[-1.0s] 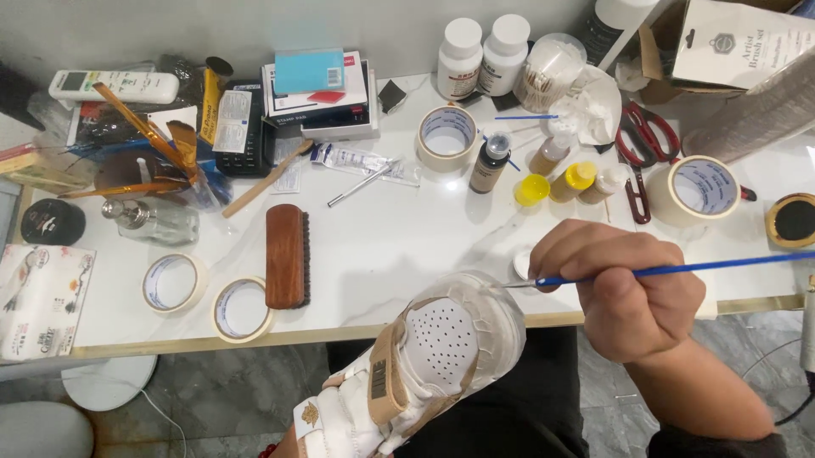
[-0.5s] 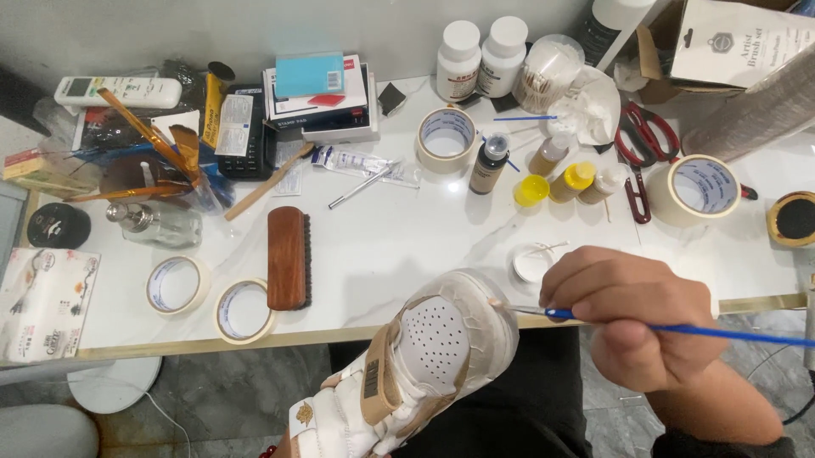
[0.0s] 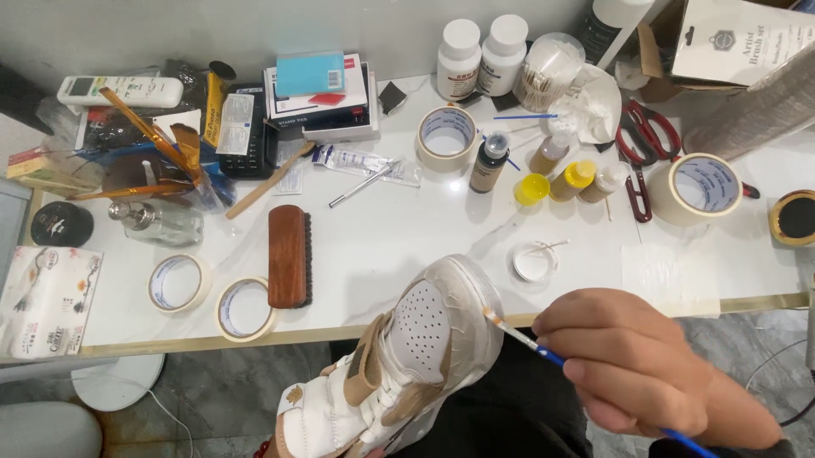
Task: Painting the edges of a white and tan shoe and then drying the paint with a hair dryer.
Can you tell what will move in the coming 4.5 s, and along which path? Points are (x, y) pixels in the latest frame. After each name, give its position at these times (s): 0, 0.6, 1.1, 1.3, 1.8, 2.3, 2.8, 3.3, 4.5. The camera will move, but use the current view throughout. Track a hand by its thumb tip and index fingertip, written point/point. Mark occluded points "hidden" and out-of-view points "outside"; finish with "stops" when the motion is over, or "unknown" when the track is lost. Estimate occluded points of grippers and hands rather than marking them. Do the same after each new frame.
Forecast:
white and tan sneaker: (397, 361) (389, 353) (399, 353) (396, 350) (394, 349) (396, 326) (421, 271) (433, 287) (417, 301)
blue-handled paintbrush: (599, 385) (546, 387) (591, 377) (520, 391) (517, 388) (622, 288) (676, 285) (634, 299) (566, 323)
left hand: (361, 408)/(360, 356) (368, 438)/(365, 382) (372, 440)/(366, 377) (369, 440)/(362, 374) (369, 442)/(362, 375) (372, 411)/(369, 349) (411, 334)/(413, 301) (435, 356)/(431, 324) (420, 388)/(410, 341)
right hand: (595, 403)/(585, 358) (539, 423)/(537, 370) (538, 356)/(539, 328) (512, 424)/(519, 375) (507, 428)/(512, 370) (597, 303)/(578, 268) (691, 279)/(664, 276) (619, 291)/(617, 281) (543, 308)/(546, 296)

